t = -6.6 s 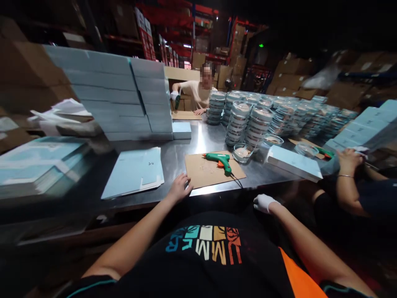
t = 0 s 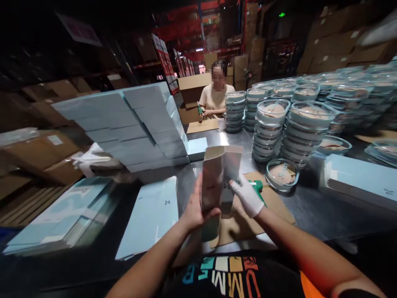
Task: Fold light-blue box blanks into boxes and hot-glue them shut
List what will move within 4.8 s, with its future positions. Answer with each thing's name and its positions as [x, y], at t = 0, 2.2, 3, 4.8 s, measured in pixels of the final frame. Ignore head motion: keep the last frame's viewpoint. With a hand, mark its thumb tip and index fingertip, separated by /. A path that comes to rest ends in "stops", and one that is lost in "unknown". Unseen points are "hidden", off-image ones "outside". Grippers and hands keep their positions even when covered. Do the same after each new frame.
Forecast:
green hot glue gun: [257, 189] hidden hidden [241, 189]
light-blue cardboard box blank: [218, 186] [213, 189] [212, 203] [206, 201]
left hand: [220, 210]/[208, 180] [201, 193]/[184, 170] [207, 219]/[192, 192] [212, 199]/[199, 184]
right hand: [230, 175]/[229, 169] [212, 183]/[222, 161] [225, 184]/[233, 161] [236, 200]/[239, 201]

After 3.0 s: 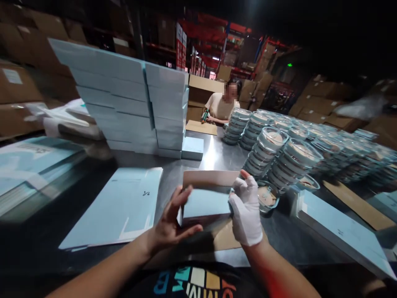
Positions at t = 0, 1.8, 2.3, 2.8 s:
green hot glue gun: hidden [254, 201] [251, 210] [248, 217]
left hand: [197, 222]/[189, 190] [211, 203]/[200, 184] [208, 201]/[196, 184] [203, 197]/[195, 182]
right hand: [227, 191]/[238, 172] [232, 209]/[233, 212] unknown

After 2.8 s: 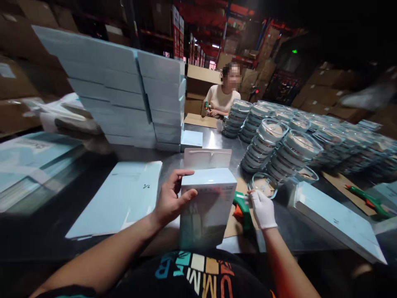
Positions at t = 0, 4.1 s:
left hand: [198, 189]/[192, 175] [196, 206]/[195, 185]

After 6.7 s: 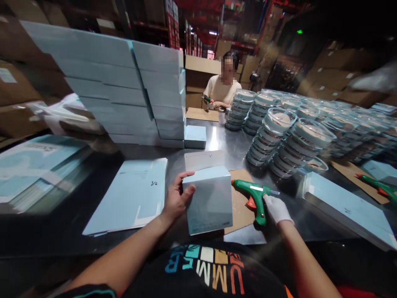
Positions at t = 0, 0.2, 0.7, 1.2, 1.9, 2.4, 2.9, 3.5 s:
light-blue cardboard box blank: [208, 195] [214, 201] [213, 208] [206, 205] [212, 206] [211, 138] [196, 130] [196, 130]
left hand: [195, 183]/[193, 174] [203, 193]/[202, 180] [203, 203]/[199, 186] [205, 208]/[213, 188] [203, 205]/[212, 193] [168, 178]/[165, 172] [172, 188]/[172, 183] [171, 189]/[171, 185]

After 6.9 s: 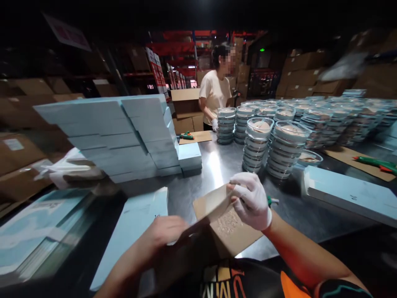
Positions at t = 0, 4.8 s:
right hand: [235, 195]/[227, 186] [235, 207]/[238, 191]

